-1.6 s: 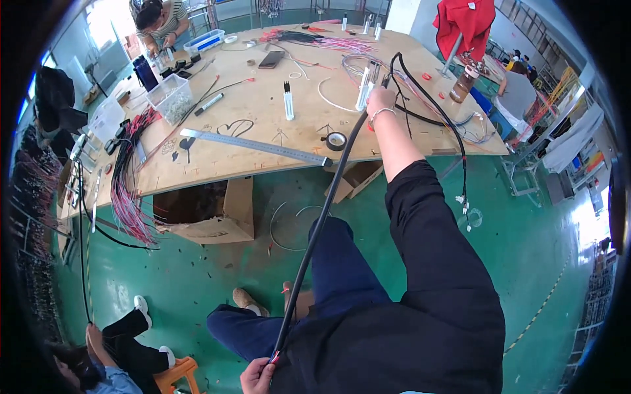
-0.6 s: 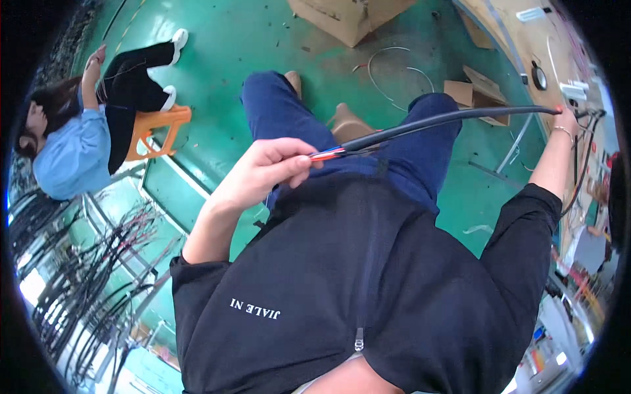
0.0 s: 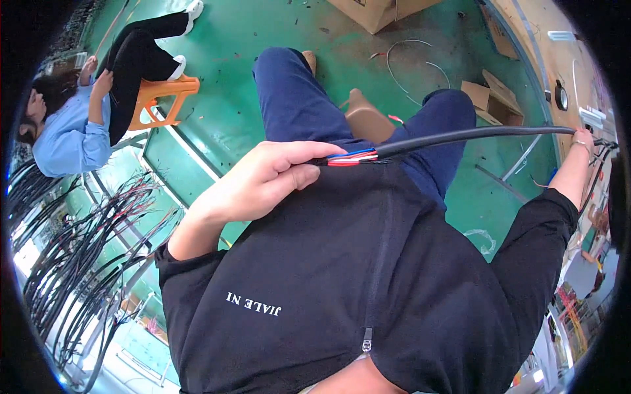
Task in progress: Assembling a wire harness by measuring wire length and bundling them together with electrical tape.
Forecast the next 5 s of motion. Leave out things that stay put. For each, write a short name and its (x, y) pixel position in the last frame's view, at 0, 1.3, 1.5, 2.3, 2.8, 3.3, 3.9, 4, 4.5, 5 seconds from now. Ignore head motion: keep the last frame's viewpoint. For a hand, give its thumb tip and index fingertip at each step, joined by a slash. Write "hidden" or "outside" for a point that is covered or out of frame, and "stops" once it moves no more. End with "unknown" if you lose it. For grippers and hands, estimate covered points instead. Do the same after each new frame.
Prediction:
black-sleeved wire harness with colored wires: (473, 133) (500, 120) (502, 124) (495, 128) (499, 129) (497, 128) (508, 133) (511, 135) (499, 119) (529, 127)
left hand: (318, 171)/(338, 156) (336, 130)/(352, 113) (336, 125)/(353, 107) (380, 116)/(381, 130) (378, 128)/(372, 123) (392, 110)/(383, 93) (373, 111)/(387, 123) (380, 104)/(385, 120) (339, 123)/(334, 131) (306, 153)/(309, 145)
right hand: (577, 123)/(577, 128) (406, 117)/(399, 106) (409, 114)/(402, 106) (400, 128)/(395, 121) (399, 127)/(393, 118) (397, 110)/(393, 103) (405, 116)/(400, 112) (404, 116)/(399, 113) (452, 94)/(462, 84) (579, 131)/(570, 125)

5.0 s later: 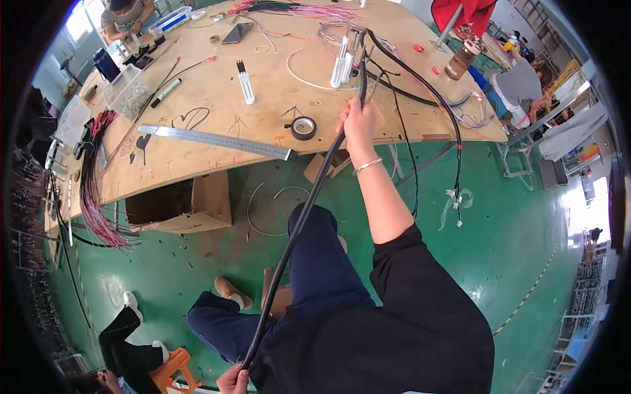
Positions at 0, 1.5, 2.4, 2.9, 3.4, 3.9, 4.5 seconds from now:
black-sleeved wire harness with colored wires: (312, 199) (276, 301) (282, 331) (281, 329) (284, 328) (275, 340) (249, 340)
left hand: (246, 371)/(246, 363) (246, 371)/(243, 361) (233, 379)/(233, 370) (229, 370)/(227, 361) (231, 365)/(228, 357) (229, 364)/(229, 359) (214, 372)/(212, 365)
right hand: (351, 96)/(345, 106) (266, 347)/(270, 346) (298, 309)/(307, 311) (299, 308)/(306, 310) (302, 310)/(307, 312) (303, 313)/(308, 316) (230, 372)/(231, 370)

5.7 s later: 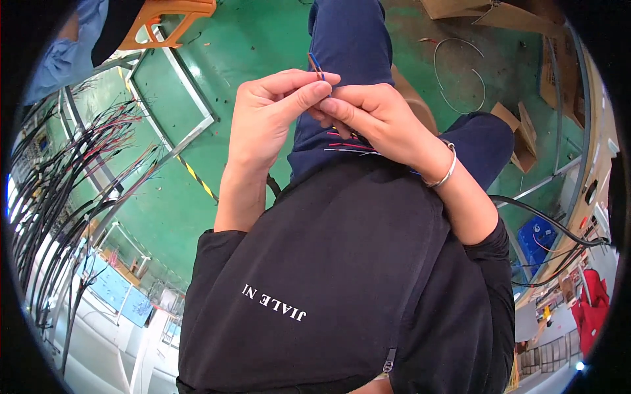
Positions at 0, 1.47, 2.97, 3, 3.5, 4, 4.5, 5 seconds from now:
black-sleeved wire harness with colored wires: (503, 199) (445, 163) (498, 183) (497, 184) (508, 184) (509, 196) (515, 214) (512, 222)
left hand: (322, 83)/(332, 76) outside (415, 142)/(406, 144) (413, 142)/(405, 143) (420, 137)/(414, 134) (428, 152)/(425, 143) (459, 155)/(437, 171) (450, 176)/(464, 164)
right hand: (326, 105)/(324, 119) (448, 169)/(446, 158) (444, 163)/(446, 152) (443, 164)/(445, 152) (448, 162)/(453, 149) (449, 162)/(458, 155) (452, 174)/(458, 167) (455, 174)/(459, 166)

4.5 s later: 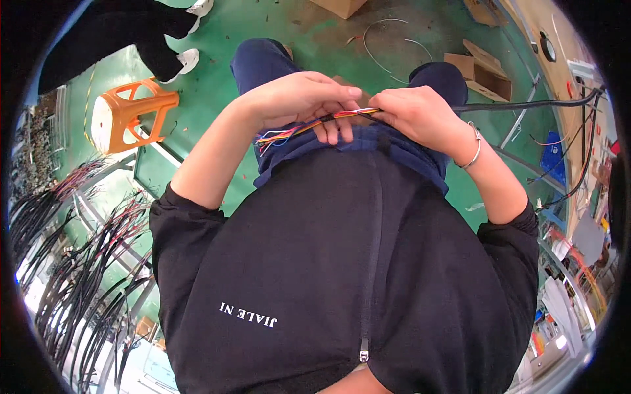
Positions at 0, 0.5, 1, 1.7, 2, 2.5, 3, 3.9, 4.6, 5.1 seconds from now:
black-sleeved wire harness with colored wires: (463, 108) (470, 120) (475, 118) (476, 115) (472, 114) (474, 116) (477, 121) (487, 120) (531, 142) (528, 112)
steel ruler: (514, 14) (514, 14) (514, 14) (514, 14) (514, 14) (514, 14) (514, 14) (514, 14) (514, 14) outside
left hand: (357, 94)/(355, 121) (373, 119)/(370, 98) (327, 82)/(317, 100) (362, 124)/(366, 110) (366, 125)/(365, 116) (370, 122)/(369, 117) (371, 121)/(371, 112) (347, 124)/(358, 122) (430, 52)/(428, 48) outside
right hand: (380, 118)/(380, 108) (383, 115)/(384, 108) (385, 124)/(383, 118) (390, 124)/(388, 113) (396, 122)/(389, 107) (393, 122)/(384, 108) (395, 123)/(392, 112) (401, 121)/(397, 117) (474, 88)/(469, 86) (479, 60)/(477, 57)

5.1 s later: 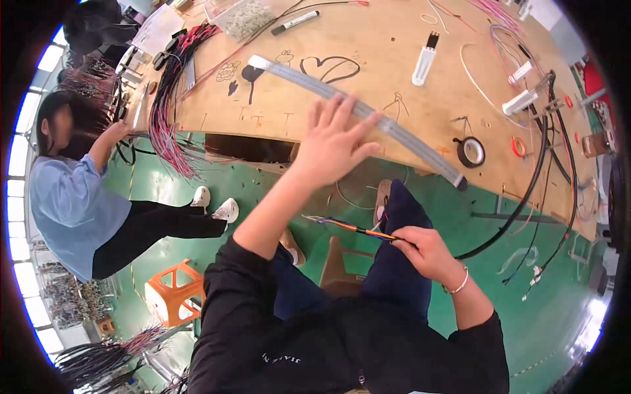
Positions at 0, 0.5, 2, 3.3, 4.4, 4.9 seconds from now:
black-sleeved wire harness with colored wires: (463, 256) (456, 242) (303, 150) (309, 150) (304, 134) (307, 136)
steel ruler: (367, 114) (377, 130) (347, 126) stops
left hand: (378, 149)/(378, 114) (416, 172)/(419, 134) (251, 143)/(255, 138) stops
right hand: (397, 246)/(397, 239) (397, 233)/(396, 225) (286, 149)/(290, 153) (294, 149)/(298, 153) (297, 138)/(295, 131) (301, 138)/(299, 132)

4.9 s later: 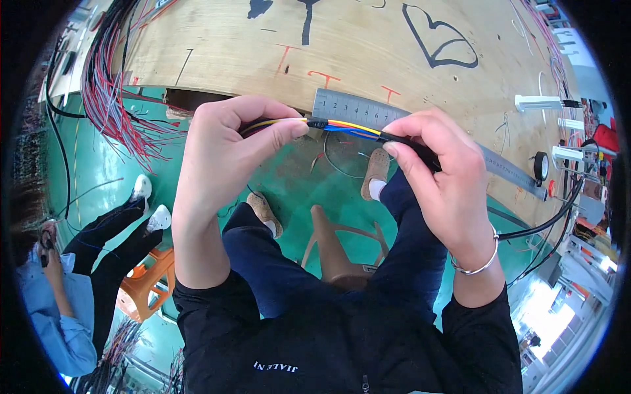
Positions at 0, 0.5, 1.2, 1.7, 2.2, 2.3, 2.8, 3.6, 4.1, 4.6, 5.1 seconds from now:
black-sleeved wire harness with colored wires: (419, 151) (420, 151) (432, 247) (435, 344) (440, 359) (441, 357) (426, 243) (429, 150) (424, 140) (420, 134) (437, 225)
left hand: (297, 126)/(293, 120) (299, 127)/(292, 121) (301, 256)/(314, 221) (389, 365)/(400, 344) (397, 378)/(399, 373) (392, 384)/(397, 371) (329, 269)/(327, 242) (288, 119)/(288, 85) (291, 102)/(300, 85) (291, 95)/(298, 82) (323, 223)/(355, 179)
right hand: (400, 146)/(399, 134) (401, 149)/(399, 133) (413, 251)/(408, 240) (416, 346)/(413, 341) (422, 361)/(419, 356) (423, 358)/(420, 354) (418, 254)/(412, 242) (406, 143)/(406, 134) (403, 135)/(401, 127) (401, 132)/(398, 123) (416, 227)/(412, 214)

